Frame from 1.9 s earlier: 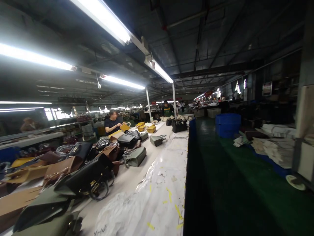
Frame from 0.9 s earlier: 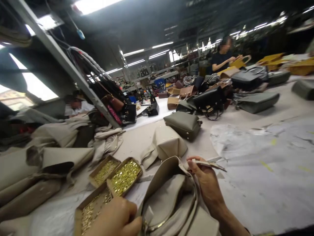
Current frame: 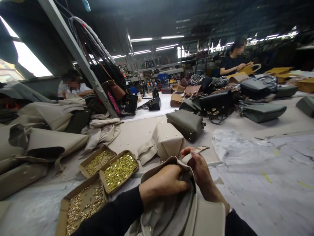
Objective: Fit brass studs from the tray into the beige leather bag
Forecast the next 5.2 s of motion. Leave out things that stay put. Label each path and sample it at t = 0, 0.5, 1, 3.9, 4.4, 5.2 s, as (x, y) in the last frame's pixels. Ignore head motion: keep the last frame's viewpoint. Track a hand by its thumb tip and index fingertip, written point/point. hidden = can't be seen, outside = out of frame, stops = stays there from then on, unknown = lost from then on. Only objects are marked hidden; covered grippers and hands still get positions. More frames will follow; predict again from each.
beige leather bag: (179, 206) (173, 205) (172, 208) hidden (173, 205) (179, 207)
left hand: (188, 188)/(190, 182) (174, 176)/(171, 183) (176, 174)/(178, 180) unknown
right hand: (192, 150)/(186, 152) (188, 156)/(191, 162) (180, 165)/(179, 168) (68, 162)/(66, 162) (158, 158)/(164, 155) unknown

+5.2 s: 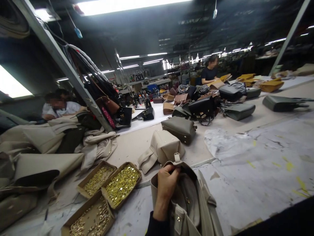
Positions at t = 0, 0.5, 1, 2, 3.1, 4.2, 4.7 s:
beige leather bag: (185, 203) (190, 205) (189, 203) (190, 203) (192, 203) (192, 198) (190, 198)
small brass stud: hidden (190, 177) (184, 179) (183, 179) (187, 182) hidden hidden
left hand: (179, 169)/(181, 171) (180, 181)/(179, 184) (181, 179)/(183, 181) (185, 182)/(188, 181) (185, 190)/(191, 187) (171, 176)/(174, 174) (175, 174)/(177, 168)

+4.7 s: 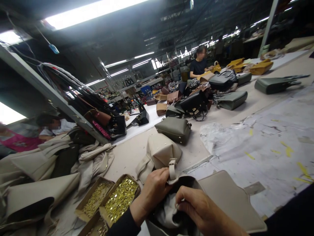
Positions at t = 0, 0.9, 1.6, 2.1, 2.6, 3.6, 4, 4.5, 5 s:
beige leather bag: (186, 210) (185, 218) (189, 221) (188, 219) (186, 220) (185, 219) (185, 218) (184, 222) (180, 223)
left hand: (171, 182)/(172, 175) (173, 183)/(165, 192) (171, 183)/(168, 189) (173, 182)/(172, 187) (173, 183)/(172, 187) (172, 184)/(172, 189) (170, 186)/(170, 190) (168, 198)/(169, 192) (159, 199)/(164, 191)
right hand: (181, 203)/(181, 209) (180, 189)/(183, 192) (175, 192)/(174, 199) (179, 188)/(175, 193) (178, 190)/(174, 194) (177, 188)/(180, 190) (178, 188)/(176, 187) (177, 187)/(171, 186) (169, 185)/(164, 184)

